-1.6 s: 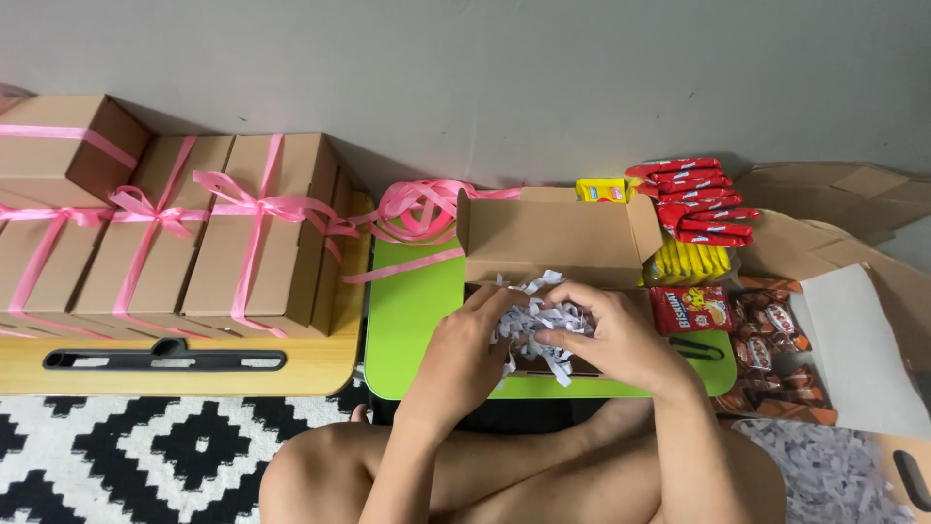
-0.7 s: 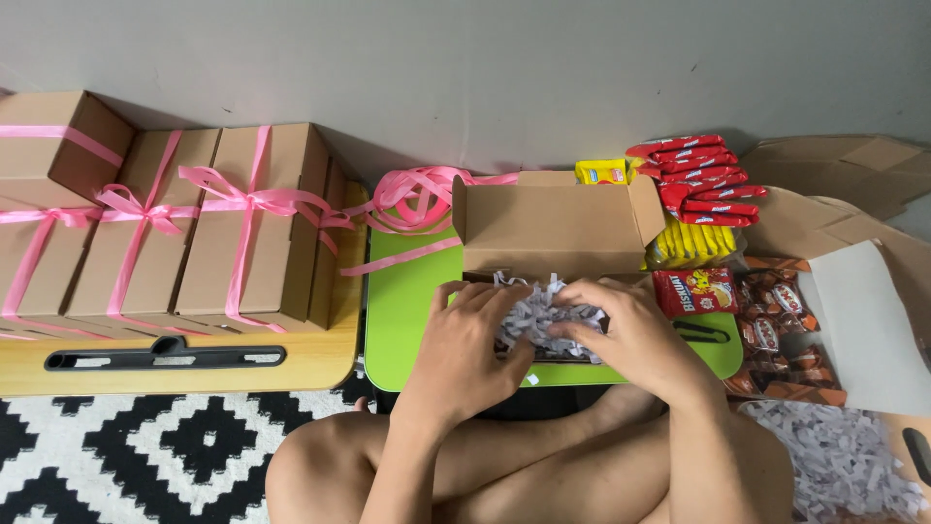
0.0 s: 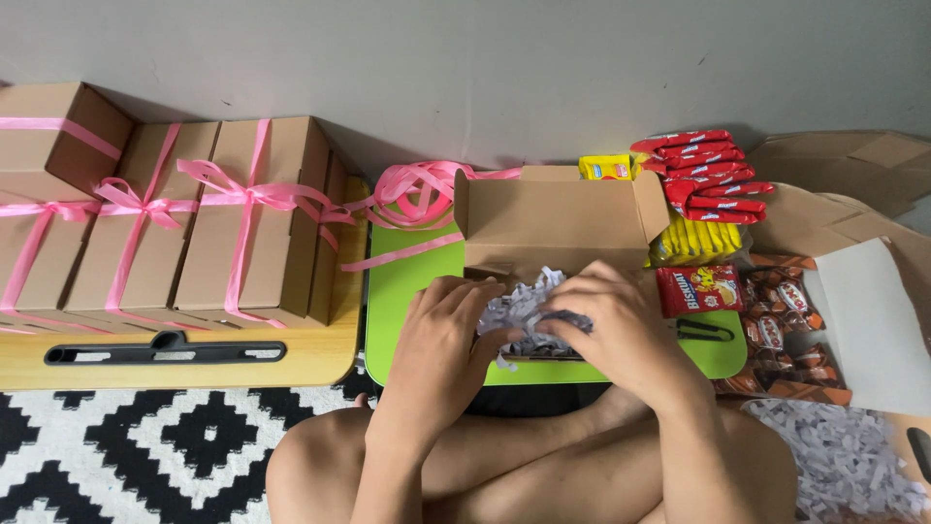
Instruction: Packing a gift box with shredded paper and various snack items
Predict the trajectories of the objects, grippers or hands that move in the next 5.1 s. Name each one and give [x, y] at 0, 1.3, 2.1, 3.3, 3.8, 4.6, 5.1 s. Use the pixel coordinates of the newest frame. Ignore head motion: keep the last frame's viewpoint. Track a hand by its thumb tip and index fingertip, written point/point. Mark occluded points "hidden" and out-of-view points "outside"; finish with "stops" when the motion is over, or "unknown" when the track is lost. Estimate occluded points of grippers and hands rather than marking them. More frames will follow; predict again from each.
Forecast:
bunch of white shredded paper: [529, 313] [527, 308] [501, 307] [497, 313] [497, 311] [497, 312] [486, 306]
left hand: [518, 334]/[504, 285] [503, 314]/[504, 289] [471, 297]/[485, 294] [468, 288]/[462, 266] [497, 303]/[488, 303] [493, 347]/[449, 297] [504, 358]/[461, 333]
right hand: [541, 329]/[545, 313] [537, 334]/[545, 321] [507, 320]/[510, 315] [519, 318]/[511, 298] [513, 320]/[511, 306] [525, 321]/[525, 314] [491, 322]/[496, 313]

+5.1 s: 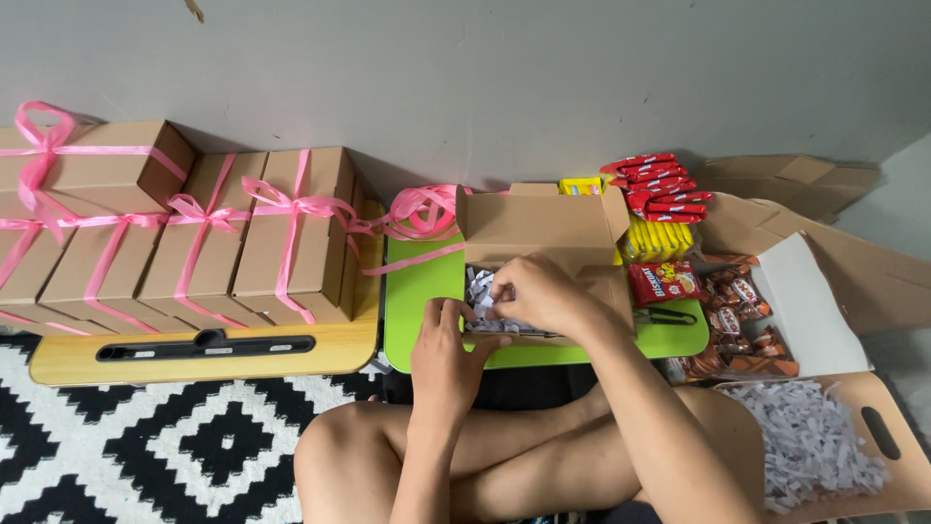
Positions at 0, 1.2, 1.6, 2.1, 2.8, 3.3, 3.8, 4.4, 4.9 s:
bunch of white shredded paper: [490, 300] [514, 301] [513, 300] [492, 298] [493, 303] [489, 300] [494, 300] [517, 305] [518, 305]
left hand: [507, 345]/[470, 324] [504, 319]/[479, 315] [535, 358]/[460, 271] [515, 354]/[459, 261] [497, 356]/[458, 254] stops
right hand: [495, 314]/[499, 308] [568, 288]/[560, 288] [552, 276]/[549, 259] [501, 293]/[498, 285] [497, 319]/[496, 303] [487, 322]/[487, 322] [507, 323]/[505, 311] [582, 300]/[570, 302] [572, 304]/[565, 301]

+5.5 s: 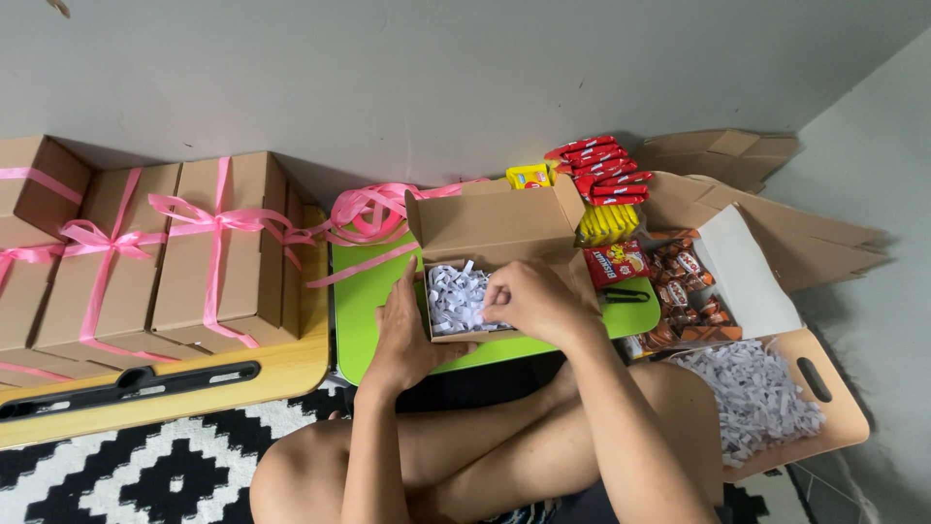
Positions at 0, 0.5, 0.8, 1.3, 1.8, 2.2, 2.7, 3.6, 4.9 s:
handful of white shredded paper: hidden hidden hidden hidden hidden hidden [742, 402] [786, 402] [781, 417]
left hand: [467, 357]/[412, 261] [471, 356]/[415, 262] [473, 359]/[419, 262] [472, 356]/[412, 257] [680, 393]/[682, 350] [736, 403]/[733, 379] [725, 411]/[726, 395] [706, 409]/[708, 397] [775, 376]/[751, 417]
right hand: [487, 320]/[490, 310] [475, 303]/[481, 315] [502, 300]/[498, 304] [715, 336]/[691, 346] [749, 412]/[753, 400] [720, 392]/[721, 398] [775, 407]/[753, 392] [790, 397]/[800, 399] [809, 410]/[787, 415]

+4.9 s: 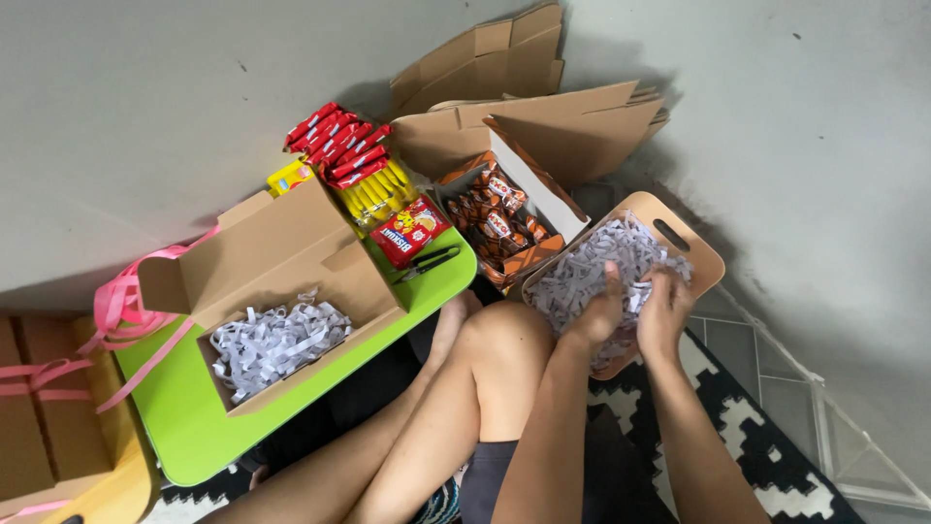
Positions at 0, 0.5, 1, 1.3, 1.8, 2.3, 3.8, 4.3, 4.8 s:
open brown cardboard gift box: [282, 297] [282, 297] [282, 297] [282, 297] [282, 297] [282, 297] [262, 282] [279, 273] [285, 272]
handful of white shredded paper: [637, 291] [578, 306] [265, 309] [268, 314] [305, 307] [278, 313] [290, 307] [306, 300] [289, 306]
left hand: [610, 259]/[620, 300] [558, 262]/[593, 271] [241, 352]/[213, 342] [252, 352]/[232, 355] [252, 352]/[218, 361] [236, 357]/[245, 365] [247, 402]/[135, 323] [262, 404]/[167, 330] [268, 400]/[182, 330]
right hand: [658, 273]/[642, 286] [597, 274]/[573, 300] [232, 301]/[263, 307] [234, 357]/[255, 282] [316, 313]/[316, 316] [284, 334]/[288, 325] [277, 318]/[265, 281] [296, 292]/[312, 276] [290, 296]/[278, 281]

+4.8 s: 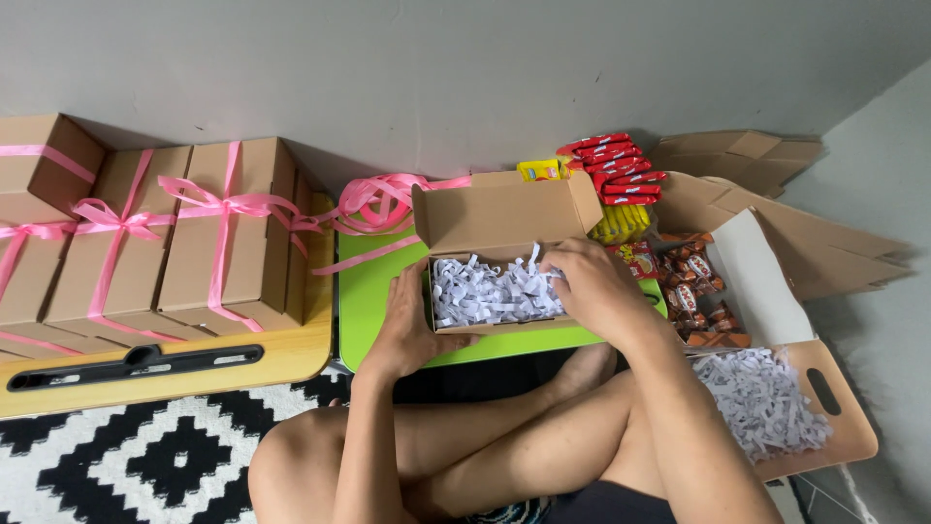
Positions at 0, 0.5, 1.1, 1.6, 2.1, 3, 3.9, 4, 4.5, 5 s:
handful of white shredded paper: [541, 285] [545, 284] [552, 283] [556, 282] [551, 281] [551, 269] [572, 271] stops
right hand: [554, 279]/[540, 261] [564, 283]/[534, 280] [579, 289]/[551, 269] [577, 283]/[580, 292] [560, 277]/[582, 292] [528, 286]/[521, 281] [486, 310]/[469, 292] [500, 299]/[478, 281] [541, 285]/[520, 270] [510, 287]/[507, 283]

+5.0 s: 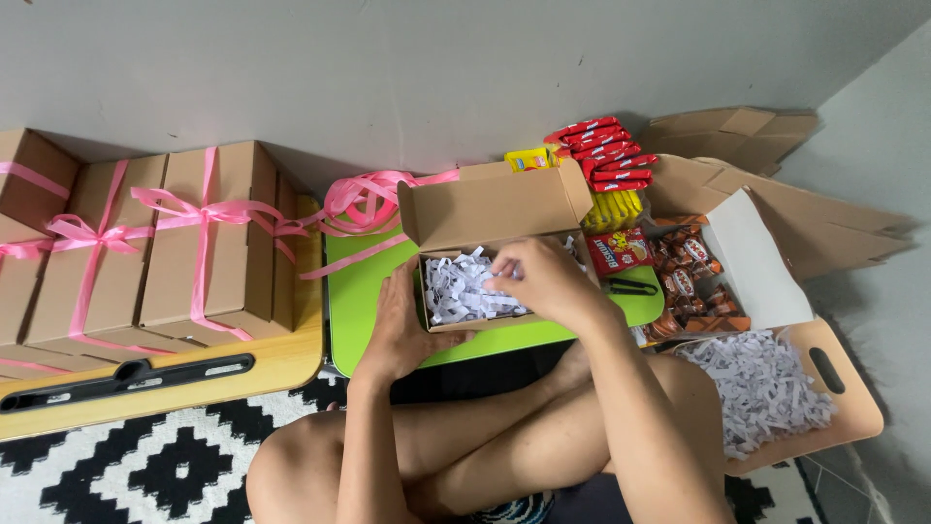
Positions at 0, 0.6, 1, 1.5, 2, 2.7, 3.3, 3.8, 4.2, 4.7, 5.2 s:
right hand: [496, 284]/[494, 280] [522, 285]/[518, 283] [454, 308]/[454, 268] [510, 305]/[527, 265] [533, 261]/[527, 255] [550, 249]/[542, 254] [476, 313]/[493, 302] [516, 294]/[529, 309] [516, 277]/[524, 292] [492, 306]/[498, 292] [472, 302]/[465, 296]

